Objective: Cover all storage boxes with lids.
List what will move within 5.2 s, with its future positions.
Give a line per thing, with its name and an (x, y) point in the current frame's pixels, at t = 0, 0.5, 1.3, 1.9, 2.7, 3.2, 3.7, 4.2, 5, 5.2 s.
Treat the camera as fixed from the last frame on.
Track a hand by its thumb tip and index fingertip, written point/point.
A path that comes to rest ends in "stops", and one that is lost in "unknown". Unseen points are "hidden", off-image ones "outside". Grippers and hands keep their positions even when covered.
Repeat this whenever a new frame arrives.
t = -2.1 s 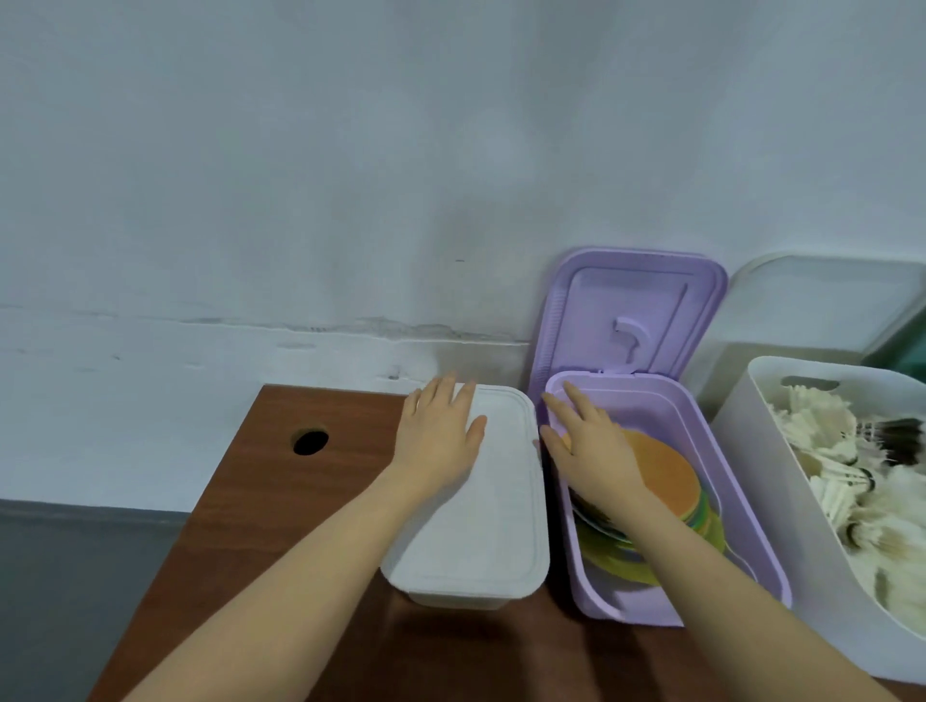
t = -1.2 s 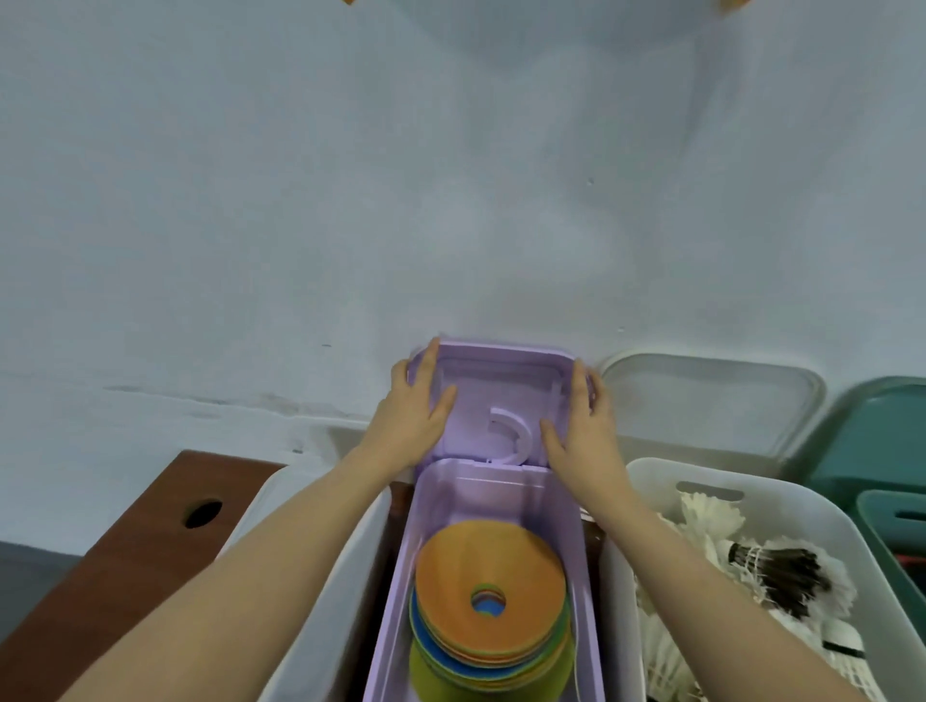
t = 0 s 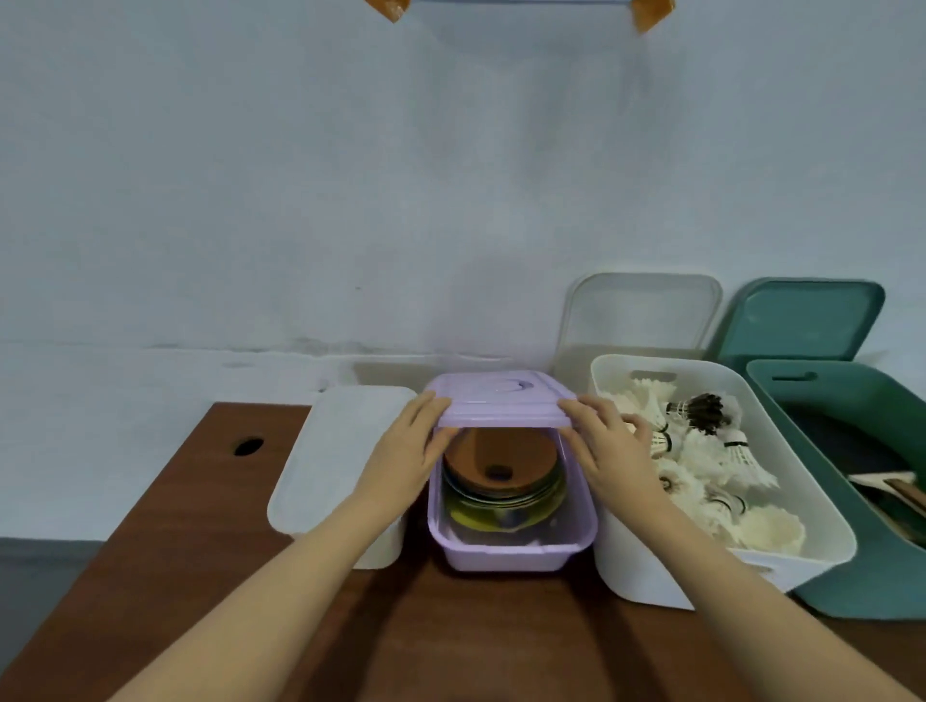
purple lid with handle: (501, 397) (504, 446) (506, 453) (500, 460) (504, 463) (495, 456) stops
large white lid: (637, 324) (637, 324) (637, 324) (637, 324) (637, 324) (637, 324) (644, 319) (643, 316) (729, 333) (726, 371)
left hand: (449, 424)/(446, 395) (456, 551)/(450, 515) (465, 538)/(460, 505) (447, 560)/(444, 532) (475, 465)/(468, 437) (588, 345)/(569, 327) (627, 306)/(605, 267) (620, 299)/(601, 266) (703, 315)/(669, 290) (712, 377)/(670, 363)
right hand: (565, 425)/(560, 406) (580, 537)/(571, 510) (581, 562)/(575, 529) (548, 570)/(556, 545) (540, 483)/(538, 453) (663, 354)/(658, 323) (695, 325)/(707, 279) (695, 307)/(715, 269) (842, 333)/(826, 300) (847, 392)/(817, 376)

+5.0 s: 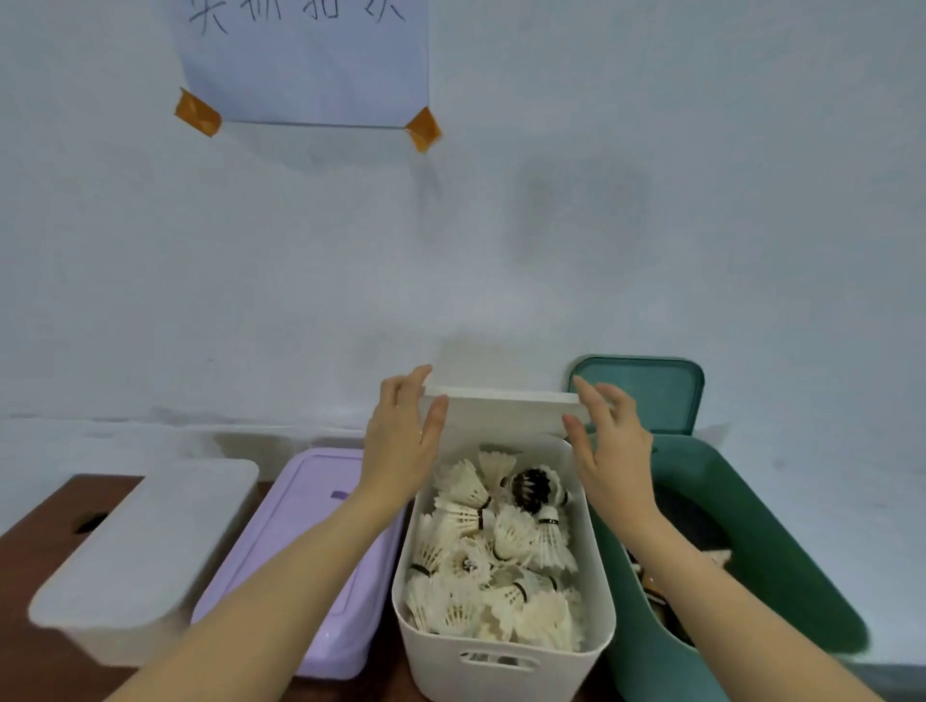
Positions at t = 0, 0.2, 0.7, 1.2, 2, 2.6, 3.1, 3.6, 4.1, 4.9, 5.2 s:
large white lid: (503, 410) (504, 450) (496, 515) (498, 523) (498, 530) (498, 532) (503, 528) (500, 530) (503, 526) (488, 531) (488, 532)
left hand: (443, 395)/(431, 370) (444, 456)/(435, 439) (435, 594)/(421, 568) (428, 642)/(419, 610) (430, 629)/(417, 604) (445, 595)/(436, 571) (468, 485)/(457, 455) (467, 484)/(451, 452) (471, 470)/(456, 442) (462, 464)/(448, 437) (463, 469)/(449, 438)
right hand: (569, 413)/(574, 381) (578, 471)/(572, 454) (582, 615)/(576, 593) (575, 645)/(571, 618) (578, 648)/(573, 622) (548, 603)/(551, 584) (535, 496)/(538, 470) (517, 489)/(533, 453) (526, 466)/(540, 438) (519, 461)/(536, 434) (517, 467)/(537, 437)

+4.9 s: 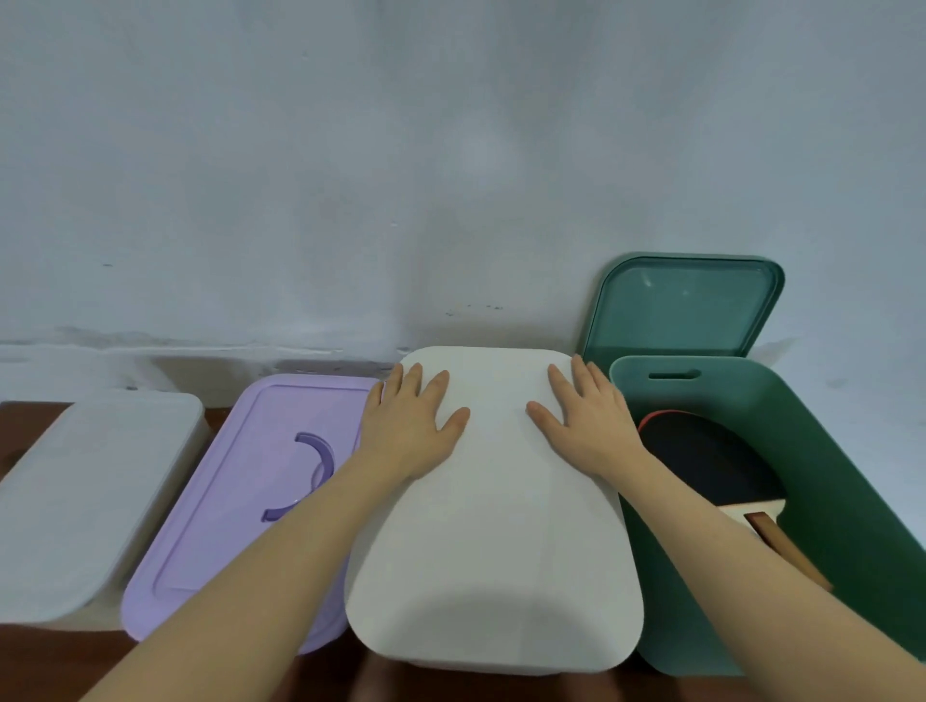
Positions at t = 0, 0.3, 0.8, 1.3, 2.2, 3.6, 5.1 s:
green lid: (683, 308) (683, 308) (683, 308) (686, 307) (787, 291) (763, 487) (770, 489)
left hand: (460, 405)/(441, 366) (462, 409)/(443, 367) (477, 385)/(461, 347) (654, 298)/(636, 240) (769, 263)/(732, 201) (755, 649)/(738, 603) (804, 677)/(748, 634)
right hand: (534, 400)/(555, 361) (531, 406)/(556, 365) (558, 382)/(570, 345) (751, 318)/(779, 265) (887, 284)/outside outside outside

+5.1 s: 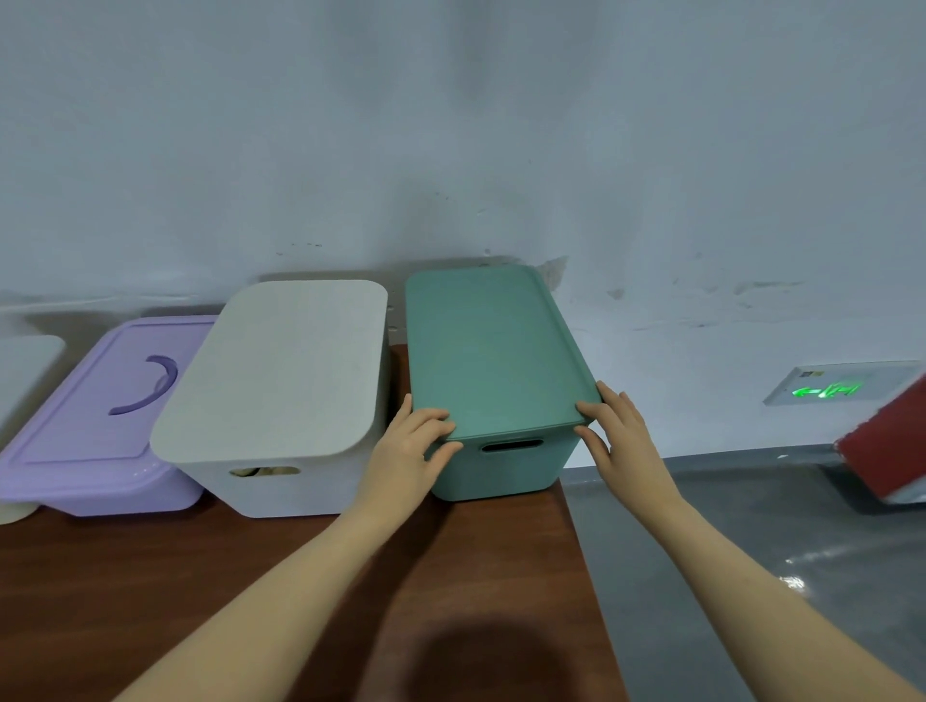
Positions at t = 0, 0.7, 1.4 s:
left hand: (460, 441)/(448, 433) (463, 439)/(449, 433) (464, 370)/(445, 342)
right hand: (580, 430)/(579, 413) (582, 431)/(582, 415) (537, 369)/(544, 343)

